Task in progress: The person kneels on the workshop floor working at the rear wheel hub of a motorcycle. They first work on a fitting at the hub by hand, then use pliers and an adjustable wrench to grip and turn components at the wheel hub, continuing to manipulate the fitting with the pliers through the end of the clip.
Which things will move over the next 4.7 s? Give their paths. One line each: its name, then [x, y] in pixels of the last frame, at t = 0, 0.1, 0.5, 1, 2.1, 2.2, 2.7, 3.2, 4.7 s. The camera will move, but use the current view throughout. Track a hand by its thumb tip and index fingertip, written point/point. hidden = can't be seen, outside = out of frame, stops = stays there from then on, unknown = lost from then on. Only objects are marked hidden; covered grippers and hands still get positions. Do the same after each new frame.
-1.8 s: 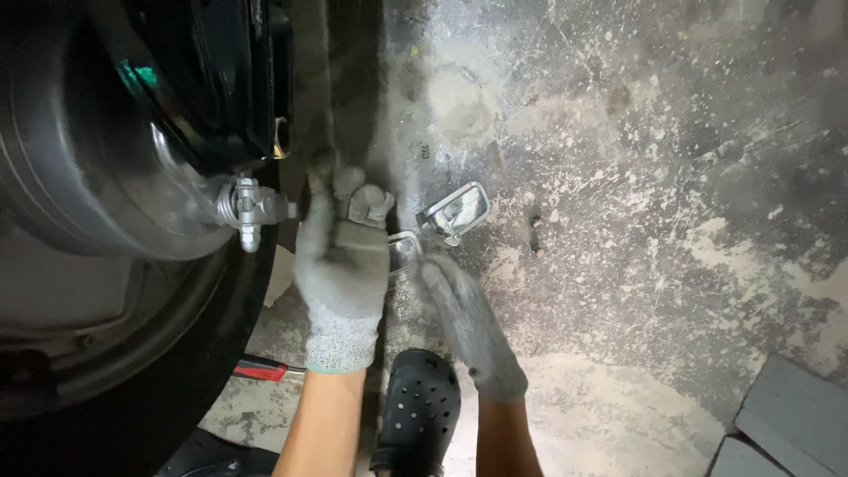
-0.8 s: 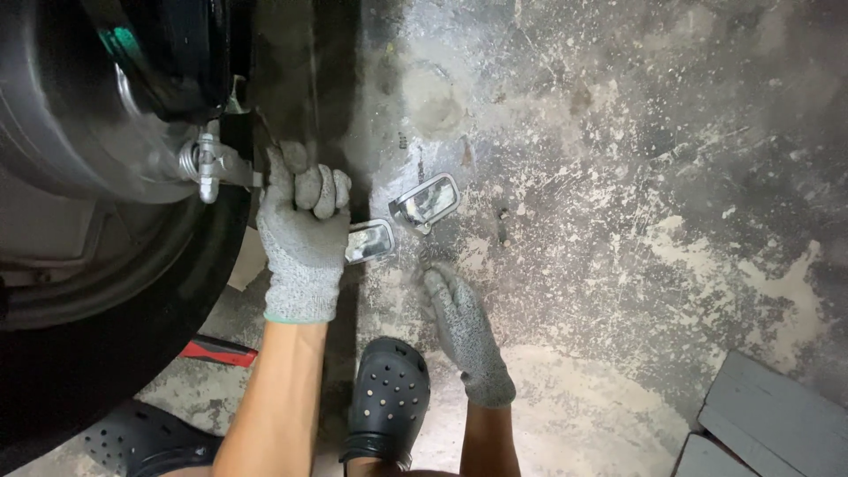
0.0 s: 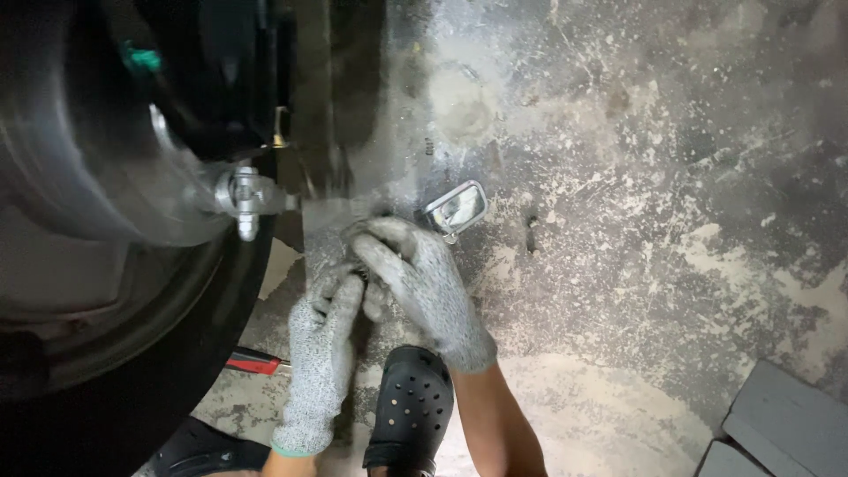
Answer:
left hand: [357, 284]/[365, 270] [356, 287]/[365, 277] [345, 280]/[357, 272] [320, 242]/[338, 236] [368, 354]/[379, 343] [373, 356]/[383, 346] [351, 417]/[347, 398] [362, 411]/[364, 398] [370, 240]/[380, 228]
right hand: [366, 242]/[356, 230] [349, 241]/[347, 225] [332, 240]/[341, 223] [323, 205]/[328, 192] [328, 148]/[319, 119] [330, 149]/[321, 115] [321, 147]/[312, 118] [374, 116]/[368, 73] [376, 162]/[375, 142]

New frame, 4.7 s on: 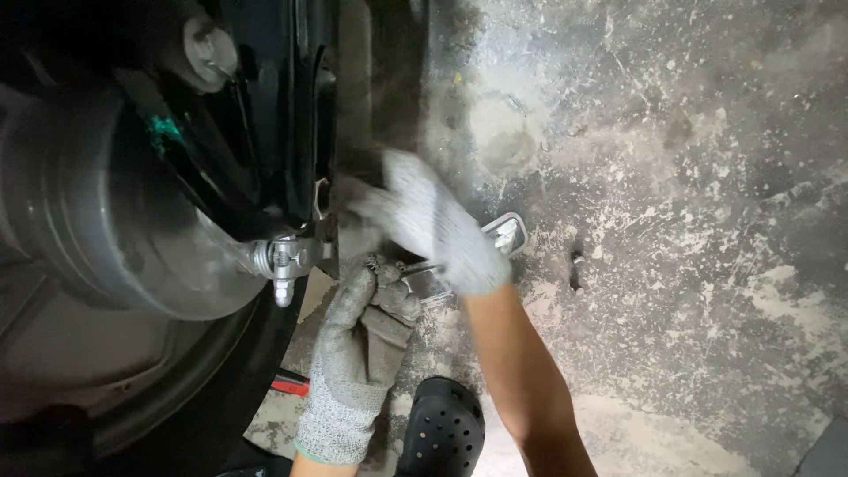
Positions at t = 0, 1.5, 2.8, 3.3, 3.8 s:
left hand: [361, 277]/[372, 265] [345, 257]/[358, 246] unknown
right hand: [374, 192]/[372, 172] [381, 180]/[382, 140] [667, 422]/[703, 420] [668, 401]/[716, 399] [675, 402]/[729, 400]

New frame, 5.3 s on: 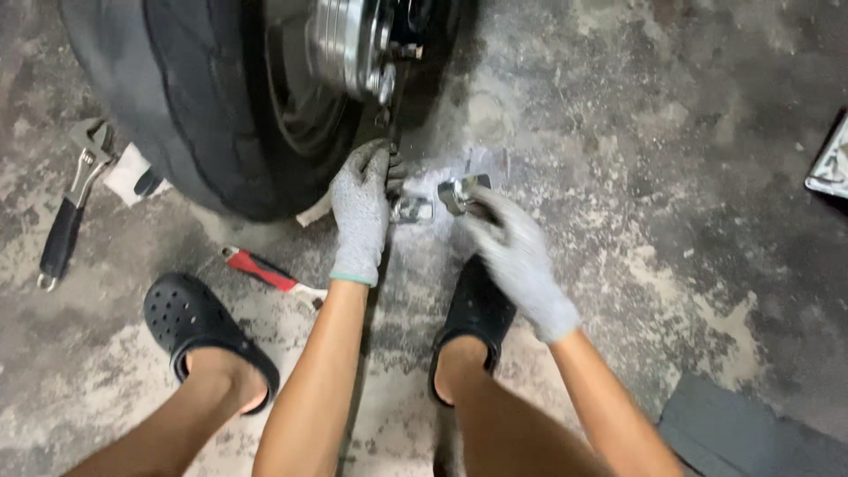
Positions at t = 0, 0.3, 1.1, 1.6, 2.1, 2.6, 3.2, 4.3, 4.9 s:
dark metal brake rod: [386, 122] [390, 143] [380, 136] [380, 136] [377, 134] [374, 127] [393, 130] [406, 143] [405, 130]
left hand: [384, 153]/[392, 145] [369, 138]/[368, 130] [366, 141]/[359, 135] [364, 138]/[357, 132] [374, 157]/[358, 134] [389, 134]/[365, 124] [403, 141]/[387, 127] [425, 139]/[403, 139] [415, 134]/[401, 117]
right hand: [470, 223]/[480, 193] [411, 164]/[417, 134] [422, 248]/[420, 226] [425, 256]/[423, 237] [421, 253]/[420, 236] [458, 193]/[458, 176] [412, 115]/[423, 115] [420, 108]/[421, 128] [413, 105]/[416, 120]

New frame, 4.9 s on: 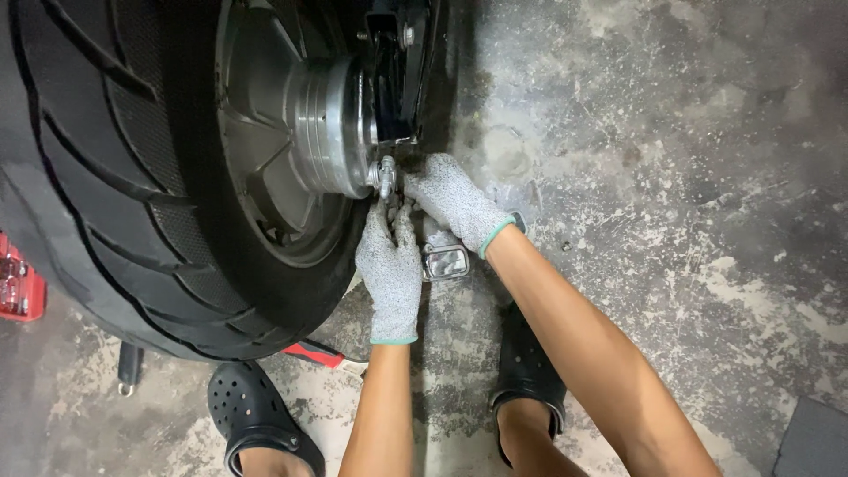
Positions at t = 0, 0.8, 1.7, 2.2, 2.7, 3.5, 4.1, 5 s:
small metal nut: [566, 245] [566, 245] [566, 245] [566, 245] [560, 256] [420, 217] [421, 231] hidden
left hand: [404, 211]/[387, 196] [396, 216]/[387, 200] [396, 210]/[384, 207] [401, 209]/[382, 204] [399, 211]/[381, 204] [396, 214]/[381, 206] [395, 252]/[390, 239] [379, 257]/[385, 240]
right hand: [399, 179]/[406, 189] [394, 183]/[399, 187] [560, 258]/[571, 239] [551, 267]/[569, 244] [553, 263]/[555, 255] [408, 234]/[408, 213] [415, 243]/[411, 233] [442, 192]/[427, 170]

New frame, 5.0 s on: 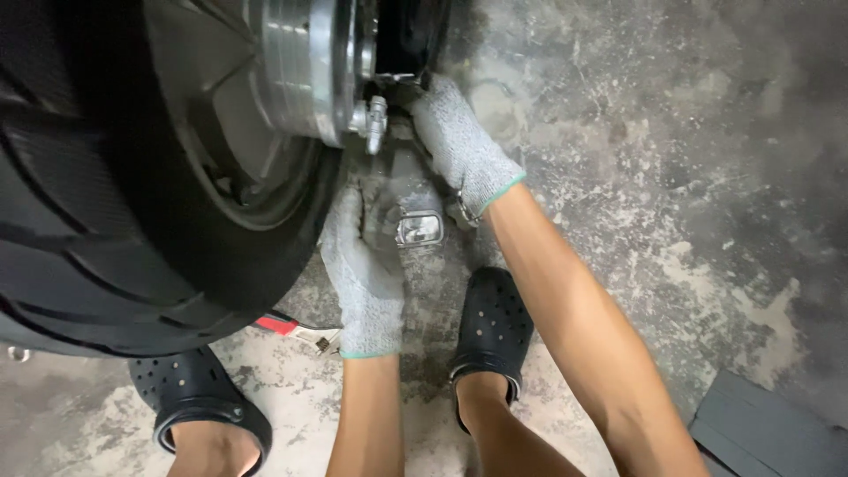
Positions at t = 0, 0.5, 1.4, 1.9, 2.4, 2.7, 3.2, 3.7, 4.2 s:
left hand: [345, 195]/[353, 177] [354, 183]/[358, 171] [356, 183]/[353, 165] [350, 174]/[357, 161] [336, 170]/[330, 153] [339, 171]/[333, 156] [348, 166]/[355, 148] [352, 165]/[359, 151] [346, 162]/[363, 160]
right hand: [420, 130]/[405, 102] [403, 105]/[402, 95] [375, 161]/[379, 137] [372, 161]/[381, 148] [375, 161]/[384, 143] [376, 161]/[383, 134] [376, 156]/[381, 136] [374, 152]/[380, 134] [372, 152]/[377, 128]

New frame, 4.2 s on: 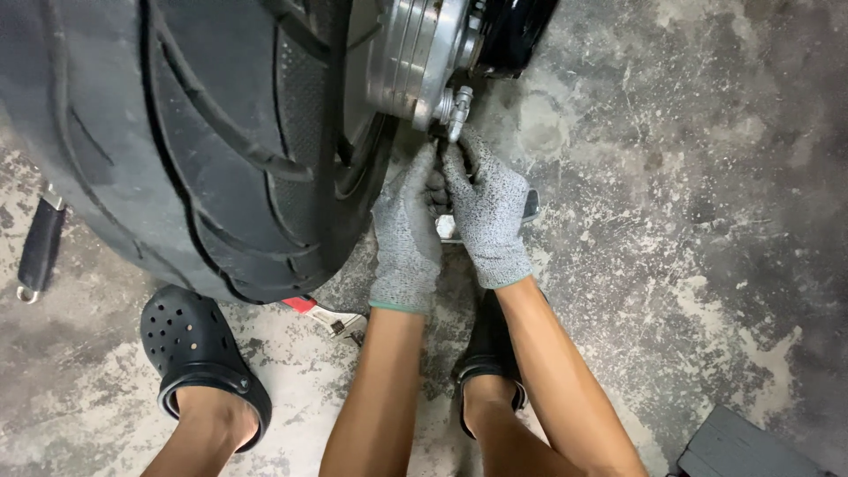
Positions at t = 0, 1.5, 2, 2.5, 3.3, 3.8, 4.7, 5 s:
left hand: [422, 154]/[434, 155] [427, 150]/[413, 142] [424, 144]/[431, 155] [429, 147]/[436, 151] [436, 142]/[440, 151] [431, 138]/[441, 149] [440, 141]/[437, 142] [435, 139]/[436, 139]
right hand: [448, 149]/[456, 127] [441, 150]/[445, 122] [442, 141]/[448, 115] [442, 139]/[433, 145] [441, 142]/[432, 139] [440, 132]/[434, 125] [441, 127]/[433, 126] [440, 137]/[429, 128]

